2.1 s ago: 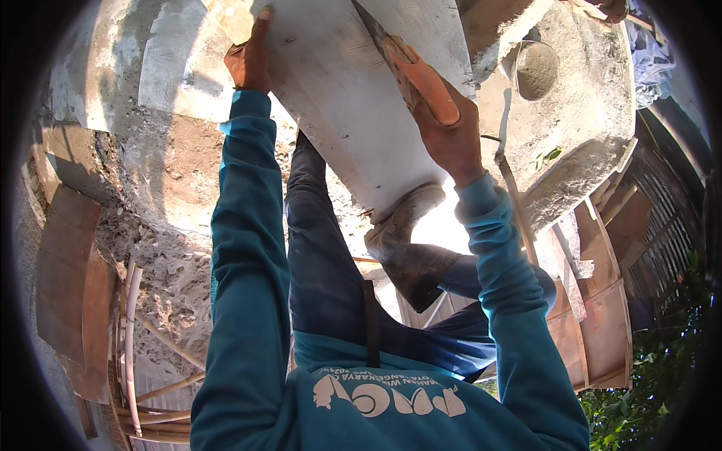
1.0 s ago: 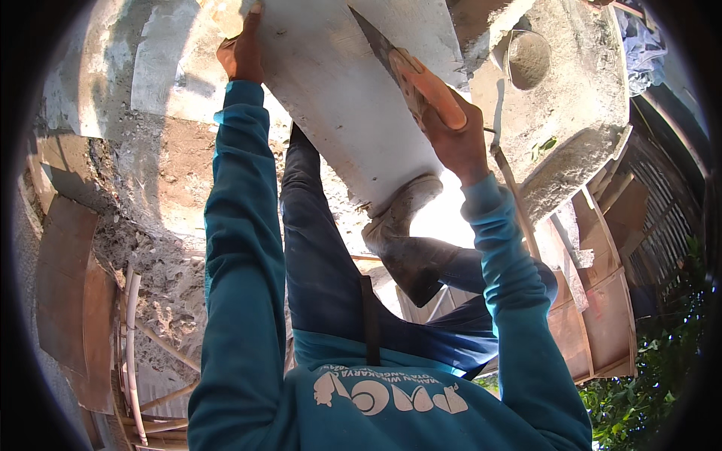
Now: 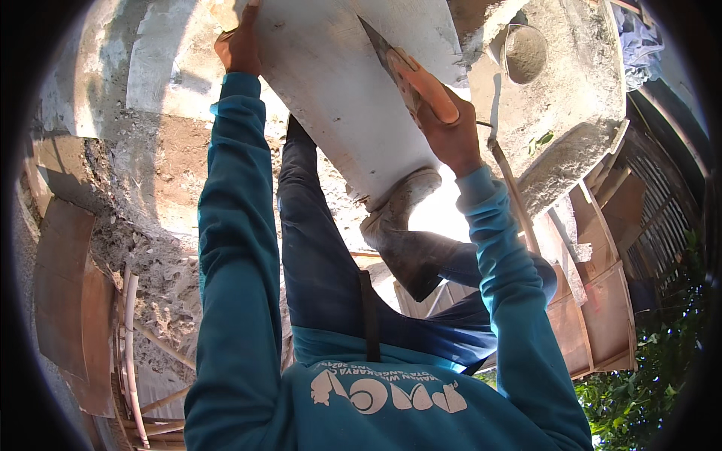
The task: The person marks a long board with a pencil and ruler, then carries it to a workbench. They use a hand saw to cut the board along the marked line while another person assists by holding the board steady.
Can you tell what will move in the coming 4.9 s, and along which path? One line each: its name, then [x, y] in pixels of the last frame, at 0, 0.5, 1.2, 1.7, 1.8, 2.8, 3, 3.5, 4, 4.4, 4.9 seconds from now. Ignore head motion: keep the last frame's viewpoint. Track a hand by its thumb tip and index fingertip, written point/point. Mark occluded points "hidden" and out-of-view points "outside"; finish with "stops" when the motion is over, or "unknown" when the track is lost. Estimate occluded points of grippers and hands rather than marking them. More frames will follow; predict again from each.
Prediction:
hand saw with orange handle: [396, 63] [390, 57] [458, 184] [462, 190] [465, 196] [460, 185] [418, 107] [403, 94] [407, 100] [359, 29] [360, 26]
long grey-white board: [355, 70] [357, 70] [343, 71] [348, 71] [346, 75] [349, 72] [359, 71] [354, 65] [349, 52] [319, 40] [332, 50]
left hand: [253, 8]/[256, 26] outside/[265, 24] [233, 16]/[234, 43] [240, 10]/[242, 31] [234, 12]/[236, 35] [233, 9]/[234, 30] [253, 11]/[251, 22] [254, 16]/[251, 28] [326, 106]/[326, 110] [269, 48]/[279, 62] [267, 28]/[263, 39]
right hand: [422, 106]/[417, 84] [413, 100]/[411, 76] [498, 251]/[494, 222] [494, 249]/[491, 225] [498, 247]/[490, 220] [492, 239]/[486, 213] [436, 138]/[435, 118] [430, 129]/[425, 102] [429, 132]/[428, 108] [389, 66]/[387, 38] [381, 77]/[385, 43]

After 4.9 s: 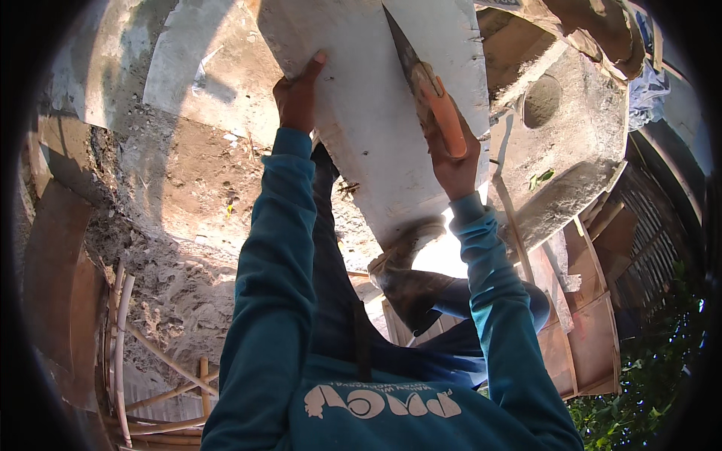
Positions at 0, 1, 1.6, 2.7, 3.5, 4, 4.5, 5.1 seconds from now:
hand saw with orange handle: [420, 77] [472, 219] [470, 221] [463, 201] [439, 147] [437, 140] [432, 127] [454, 195]
long grey-white board: [384, 90] [390, 105] [385, 109] [393, 113] [390, 112] [392, 115] stops
left hand: [326, 55]/[314, 63] [311, 58]/[304, 63] [305, 60]/[300, 64] [313, 54]/[307, 58] [307, 56]/[303, 58] [314, 54]/[307, 58] [319, 55]/[311, 57] [312, 55]/[305, 61]
right hand: [432, 131]/[441, 98] [487, 279]/[497, 254] [487, 279]/[495, 255] [475, 243]/[481, 217] [455, 195]/[458, 167] [452, 187]/[456, 159] [445, 173]/[449, 146] [468, 243]/[474, 219]

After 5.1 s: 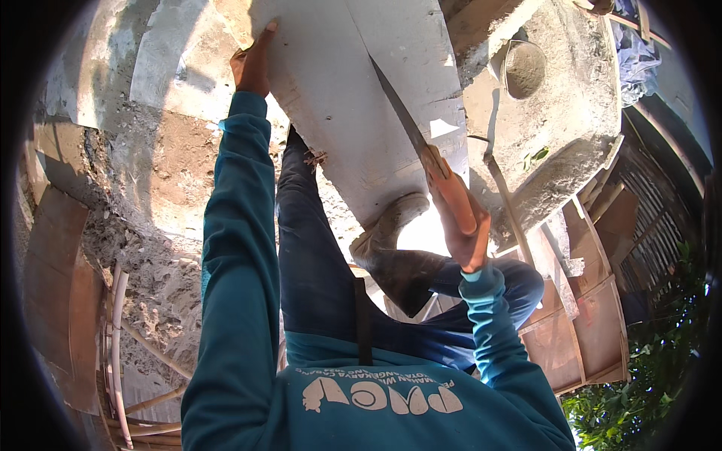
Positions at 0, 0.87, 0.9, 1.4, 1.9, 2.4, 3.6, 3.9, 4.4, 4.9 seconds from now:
hand saw with orange handle: [426, 151] [405, 95] [403, 108] [404, 116] [407, 120] [413, 149] [405, 70] [408, 95] [424, 142] [445, 181]
long grey-white board: [363, 81] [370, 89] [363, 91] [362, 92] [365, 95] [359, 95] [354, 59] [364, 66] [362, 74] [359, 74]
left hand: [272, 27]/[269, 36] [269, 32]/[270, 37] [267, 32]/[268, 36] [260, 30]/[264, 36] [275, 42]/[259, 29] [256, 34]/[256, 45] [285, 44]/[285, 61] [291, 42]/[285, 64] [277, 49]/[278, 60] [276, 47]/[278, 62]
right hand: [447, 204]/[451, 177] [431, 164]/[431, 141] [420, 150]/[421, 127] [425, 173]/[425, 153] [423, 162]/[424, 139] [429, 194]/[427, 176] [430, 128]/[430, 98] [422, 146]/[427, 116] [445, 196]/[448, 156] [472, 263]/[481, 237]

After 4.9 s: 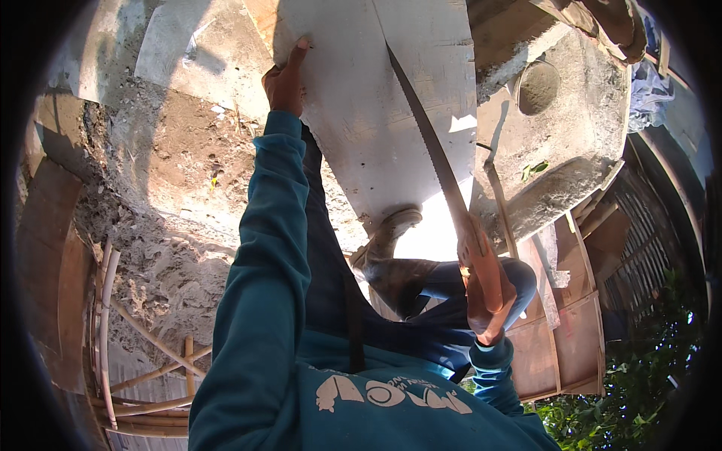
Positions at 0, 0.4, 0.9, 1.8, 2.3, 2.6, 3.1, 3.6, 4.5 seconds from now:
hand saw with orange handle: [455, 200] [450, 182] [437, 152] [418, 90] [420, 91] [462, 232] [455, 232] [437, 175] [422, 128]
left hand: [305, 43]/[303, 56] [309, 37]/[303, 47] [304, 43]/[302, 58] [319, 40]/[314, 50] [318, 34]/[312, 46] [308, 42]/[303, 55] [301, 44]/[297, 51] [305, 42]/[300, 52] [314, 87]/[282, 91]
right hand: [471, 279]/[482, 255] [464, 240]/[472, 211] [448, 200]/[454, 172] [428, 127]/[434, 96] [434, 137]/[438, 108] [479, 287]/[480, 262] [469, 285]/[473, 263] [446, 228]/[453, 201] [432, 167]/[437, 140]

